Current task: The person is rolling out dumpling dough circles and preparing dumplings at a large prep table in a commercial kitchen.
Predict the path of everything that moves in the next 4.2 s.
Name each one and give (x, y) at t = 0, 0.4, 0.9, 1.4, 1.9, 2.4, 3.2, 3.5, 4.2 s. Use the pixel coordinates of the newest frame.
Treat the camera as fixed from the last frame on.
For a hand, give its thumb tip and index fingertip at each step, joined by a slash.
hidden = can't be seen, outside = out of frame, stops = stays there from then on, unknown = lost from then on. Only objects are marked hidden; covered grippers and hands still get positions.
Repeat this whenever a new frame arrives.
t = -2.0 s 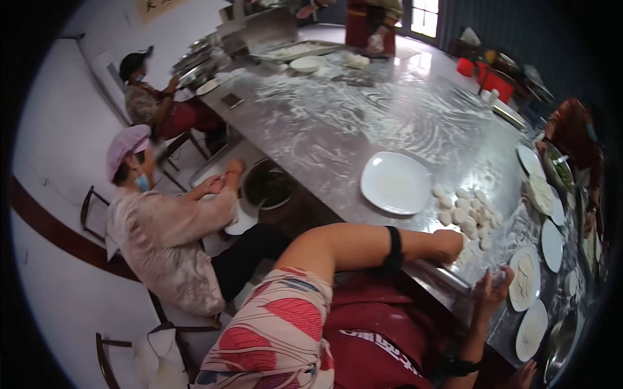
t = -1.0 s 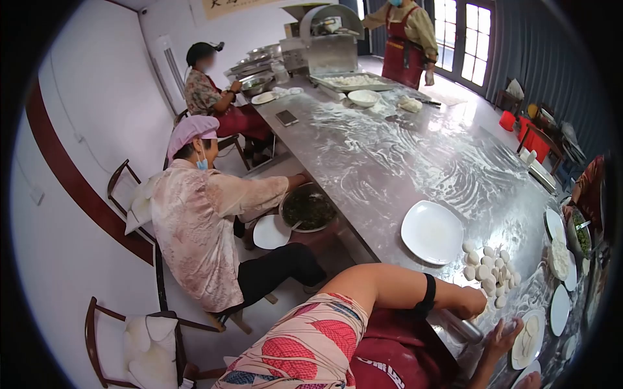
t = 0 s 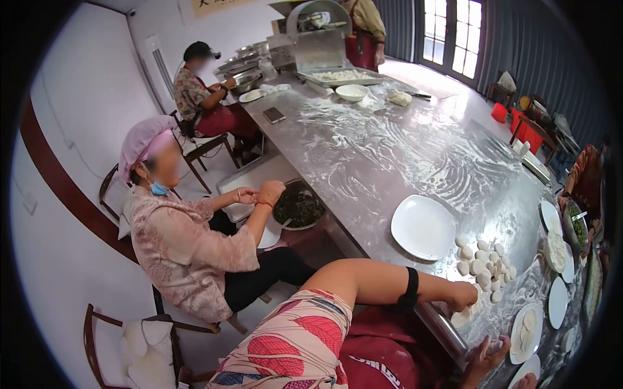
white plate of dumpling wrappers: (526, 334) (526, 334) (526, 334) (526, 334) (526, 334) (526, 334) (526, 334) (526, 334) (526, 306)
round piece of dough: (461, 316) (462, 316) (460, 317) (460, 310) (455, 316) (456, 314) (518, 325) (528, 312) (528, 312)
left hand: (459, 310)/(461, 309) (459, 310)/(461, 308) (458, 309)/(459, 309) (461, 303)/(462, 299) (458, 307)/(458, 305) (457, 304)/(458, 303) (528, 316)/(524, 315) (520, 313)/(517, 314) (501, 303)/(506, 301)
right hand: (492, 338)/(504, 334) (495, 334)/(506, 330) (490, 341)/(501, 339) (484, 335)/(499, 333) (482, 333)/(496, 332) (486, 330)/(500, 329) (475, 349)/(492, 348) (470, 351)/(489, 349) (473, 361)/(486, 360)

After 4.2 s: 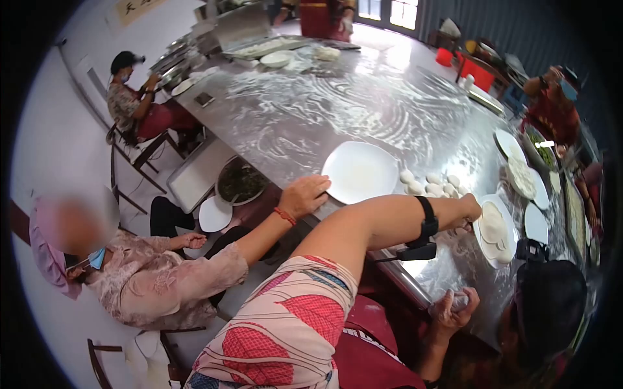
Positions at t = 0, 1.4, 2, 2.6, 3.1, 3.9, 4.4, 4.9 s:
steel dough roller with knob handle: (407, 282) (399, 268) (405, 274) (416, 270) (419, 263) (418, 259) (415, 264) (408, 274)
white plate of dumpling wrappers: (494, 230) (295, 246) stops
round piece of dough: hidden (412, 187) (418, 256) hidden hidden hidden (430, 258) (424, 263)
left hand: (468, 232)/(472, 230) (404, 179)/(411, 172) (424, 251)/(427, 248) (427, 257)/(427, 254) (430, 256)/(432, 252) (432, 255)/(431, 250) (430, 254)/(428, 251) (429, 255)/(425, 251)
right hand: (451, 295)/(464, 291) (454, 285)/(468, 280) (455, 285)/(471, 280) (465, 264)/(478, 261) (465, 250)/(479, 246) (464, 244)/(478, 241) (464, 257)/(479, 256) (457, 275)/(475, 273)

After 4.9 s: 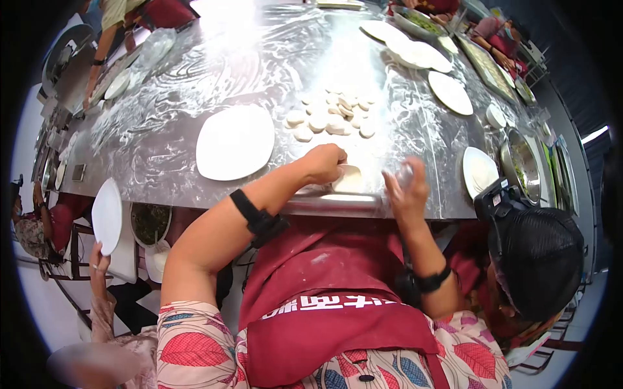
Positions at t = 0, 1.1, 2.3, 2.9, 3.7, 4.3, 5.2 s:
steel dough roller with knob handle: (334, 201) (332, 180) (327, 203) (339, 201) (352, 208) (338, 198) (329, 195)
round piece of dough: (347, 179) (351, 160) (234, 134) stops
round piece of dough: hidden hidden (307, 115) (338, 181) (354, 183) (344, 178) (334, 175)
left hand: (344, 170)/(339, 168) (337, 163)/(339, 160) (312, 118)/(307, 113) (337, 174)/(337, 170) (349, 174)/(345, 172) (335, 174)/(330, 177) (326, 177)/(323, 176)
right hand: (386, 173)/(404, 161) (375, 137)/(391, 126) (389, 177)/(406, 165) (387, 168)/(403, 160) (390, 177)/(407, 163) (372, 157)/(392, 144) (369, 158)/(388, 146)

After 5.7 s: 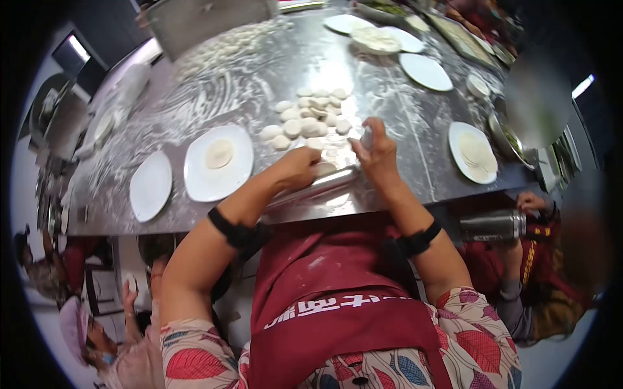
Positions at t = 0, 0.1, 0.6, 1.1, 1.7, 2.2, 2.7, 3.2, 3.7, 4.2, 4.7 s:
steel dough roller with knob handle: (317, 187) (315, 184) (316, 189) (311, 190) (311, 208) (325, 208) (336, 203) (331, 196) (325, 195) (337, 198) (324, 209)
round piece of dough: (324, 168) (329, 164) (334, 172) (329, 172) hidden hidden (219, 161) stops
round piece of dough: hidden hidden hidden hidden hidden (273, 131) (319, 166) (322, 171) (325, 175) (327, 180) (328, 180)
left hand: (318, 171)/(315, 167) (326, 169)/(322, 166) (324, 169)/(324, 166) (320, 174)/(318, 169) (252, 130)/(250, 123) (269, 133)/(266, 125) (322, 163)/(322, 159) (323, 175)/(320, 172) (318, 179)/(313, 180) (328, 179)/(326, 177) (323, 171)/(321, 171)
right hand: (353, 141)/(365, 124) (350, 134)/(363, 118) (357, 140)/(373, 124) (357, 142)/(373, 126) (373, 175)/(387, 160) (374, 176)/(389, 159) (370, 168)/(386, 152) (359, 148)/(373, 132) (359, 150)/(372, 128) (364, 155)/(381, 138) (375, 177)/(388, 165)

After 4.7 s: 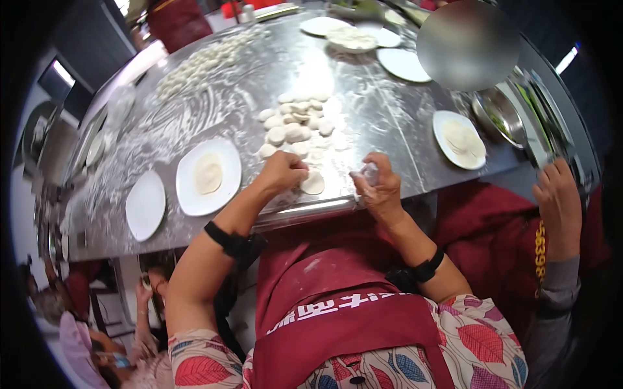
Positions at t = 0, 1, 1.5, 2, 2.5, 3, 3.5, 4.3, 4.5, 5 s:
steel dough roller with knob handle: (308, 210) (310, 194) (316, 194) (316, 202) (310, 208) (309, 213) (310, 213) (307, 195) (308, 210) (309, 216)
left hand: (305, 174)/(304, 174) (317, 177)/(314, 173) (317, 176)/(312, 172) (311, 178)/(305, 179) (310, 181)/(307, 176) (306, 181)/(305, 176) (310, 180)/(306, 176) (316, 177)/(313, 175) (307, 181)/(306, 176) (301, 177)/(298, 175)
right hand: (354, 175)/(365, 162) (342, 149)/(355, 132) (345, 154)/(358, 136) (347, 161)/(362, 144) (351, 167)/(367, 152) (351, 179)/(366, 163) (352, 181)/(365, 164) (336, 144)/(351, 131) (352, 172)/(366, 157) (358, 183)/(373, 169)

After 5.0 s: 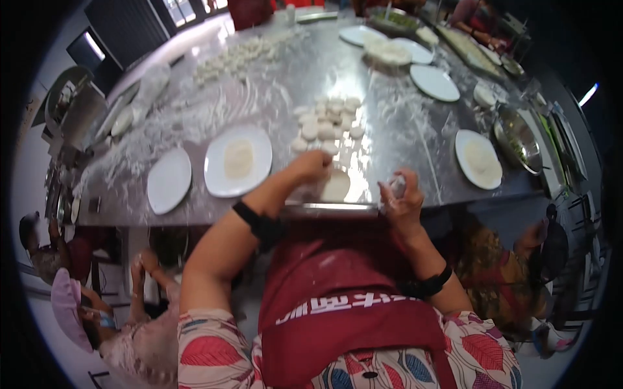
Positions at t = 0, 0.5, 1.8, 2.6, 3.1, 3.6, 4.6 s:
steel dough roller with knob handle: (333, 209) (332, 205) (336, 191) (341, 185) (341, 185) (341, 191) (344, 196)
round piece of dough: (335, 185) (327, 175) (232, 168) stops
left hand: (328, 174)/(325, 172) (318, 169)/(314, 163) (339, 176)/(338, 173) (337, 175)/(333, 172) (337, 173)/(333, 172) (337, 175)/(334, 174) (342, 179)/(339, 181)
right hand: (382, 185)/(397, 173) (380, 169)/(391, 159) (376, 157)/(384, 147) (371, 146)/(382, 134) (369, 143)/(380, 132) (371, 146)/(384, 136) (376, 157)/(390, 146)

